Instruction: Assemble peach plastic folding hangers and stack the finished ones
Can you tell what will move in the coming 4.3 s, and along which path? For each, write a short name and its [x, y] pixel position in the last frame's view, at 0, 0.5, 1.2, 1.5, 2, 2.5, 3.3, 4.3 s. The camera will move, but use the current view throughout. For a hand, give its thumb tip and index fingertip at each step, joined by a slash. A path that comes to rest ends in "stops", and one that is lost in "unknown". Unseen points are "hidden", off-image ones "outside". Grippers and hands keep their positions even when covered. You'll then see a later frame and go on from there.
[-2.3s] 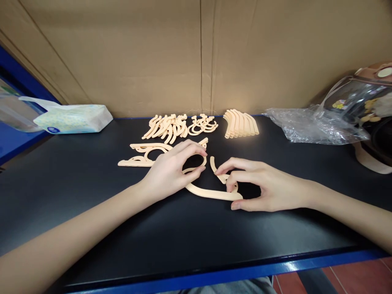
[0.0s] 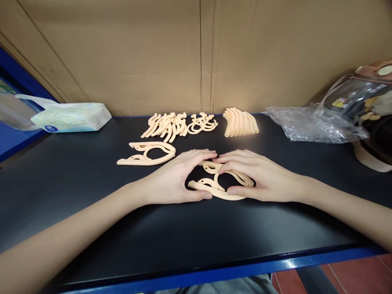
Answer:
peach folding hanger: [220, 180] [222, 181] [220, 171] [222, 173] [218, 165] [217, 165] [217, 168] [215, 174]
left hand: [210, 197]/[219, 157] [211, 200]/[222, 157] [212, 189]/[218, 156] [212, 192]/[221, 159] [211, 183]/[214, 151] [209, 181]/[215, 150] [208, 182]/[218, 151] [213, 193]/[223, 153]
right hand: [229, 194]/[218, 177] [231, 182]/[220, 171] [230, 194]/[222, 150] [232, 161]/[225, 147] [230, 159]/[224, 152] [230, 165]/[219, 151] [231, 162]/[237, 171] [228, 166]/[240, 176]

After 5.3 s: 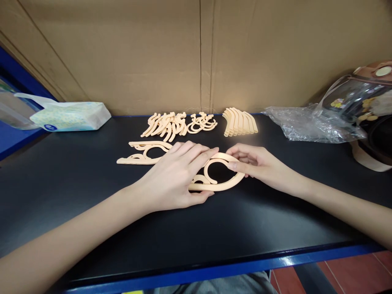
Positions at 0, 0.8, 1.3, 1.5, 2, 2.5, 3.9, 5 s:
peach folding hanger: [213, 172] [145, 146] [147, 149] stops
left hand: [210, 188]/[219, 153] [140, 157]/[148, 130] [149, 160]/[156, 138] [148, 160]/[156, 138] [147, 161]/[154, 137] [147, 160]/[154, 136] [126, 159]/[140, 131] [131, 159]/[140, 131]
right hand: [226, 164]/[224, 162] [230, 173]/[220, 163] stops

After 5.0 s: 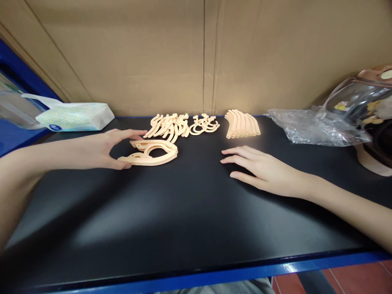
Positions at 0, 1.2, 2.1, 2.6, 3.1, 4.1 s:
long curved peach hanger arm: hidden hidden [256, 122] [256, 123] [247, 136] [217, 176]
long curved peach hanger arm: hidden hidden [252, 122] [253, 123] [244, 134] [217, 171]
left hand: [134, 160]/[143, 132] [132, 159]/[143, 131] [217, 177]/[220, 158] [217, 177]/[221, 159] [216, 178]/[220, 159] [209, 179]/[209, 174]
right hand: [233, 176]/[222, 165] [234, 176]/[223, 165] [261, 116]/[262, 111] [255, 121]/[259, 114] unknown

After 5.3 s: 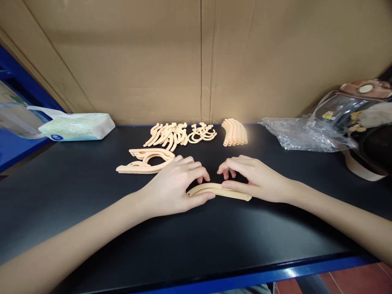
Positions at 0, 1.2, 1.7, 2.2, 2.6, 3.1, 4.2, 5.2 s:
pair of small peach hanger extensions: [154, 135] [154, 135] [153, 131] [152, 128] [198, 151] [201, 165] stops
left hand: [213, 193]/[207, 184] [160, 136]/[147, 139] unknown
right hand: [223, 186]/[221, 178] [225, 178]/[221, 174] [226, 177]/[221, 174] [226, 177]/[221, 174] [225, 177]/[222, 174] [226, 178]/[222, 174] [216, 139]/[215, 139] [196, 132]/[201, 135]

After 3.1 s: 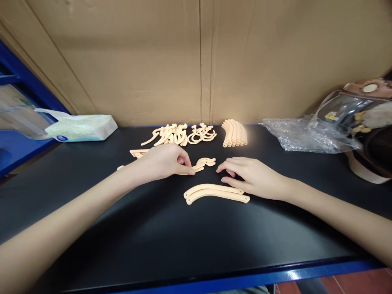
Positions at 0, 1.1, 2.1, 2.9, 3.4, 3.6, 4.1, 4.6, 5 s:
peach hanger hook: hidden hidden [193, 135] [193, 124] [228, 164] [230, 165] stops
peach hanger hook: hidden hidden [195, 133] [194, 122] [229, 162] [232, 163] [235, 161] [218, 136] [195, 135]
left hand: [195, 172]/[187, 172] [187, 161]/[185, 164] [179, 167]/[184, 169] [177, 169]/[183, 171] [181, 169]/[185, 173] [184, 170]/[187, 174] [193, 175]/[196, 178] stops
right hand: [224, 179]/[220, 175] [214, 140]/[214, 140] [196, 133]/[200, 136] [200, 127]/[202, 131] [239, 168]/[244, 174] [239, 171]/[244, 177] [237, 170]/[243, 173] [221, 144]/[227, 147] [196, 132]/[202, 136]

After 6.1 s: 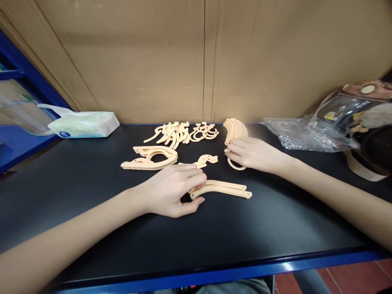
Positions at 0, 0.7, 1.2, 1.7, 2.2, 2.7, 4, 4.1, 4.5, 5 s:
long curved peach hanger arm: [221, 190] [227, 198] [215, 207] [175, 187] [182, 176] [188, 175] [192, 175] stops
peach hanger hook: [235, 163] [224, 147] [222, 149] [221, 152] [222, 151] [224, 148] [221, 154] stops
left hand: [201, 196]/[197, 195] [207, 194]/[200, 195] [208, 180]/[203, 182] [201, 159]/[204, 168] [205, 171]/[193, 178] [209, 177]/[199, 186] [212, 179]/[211, 177] [212, 179]/[211, 177] [212, 178]/[209, 178] [211, 178]/[207, 179]
right hand: [234, 153]/[231, 157] [220, 156]/[223, 160] [218, 161]/[219, 164] [218, 162]/[219, 162] [219, 163]/[223, 154] [221, 158]/[227, 153] [220, 164]/[216, 153] [220, 164]/[216, 153] [219, 164]/[220, 155] [218, 163]/[221, 154]

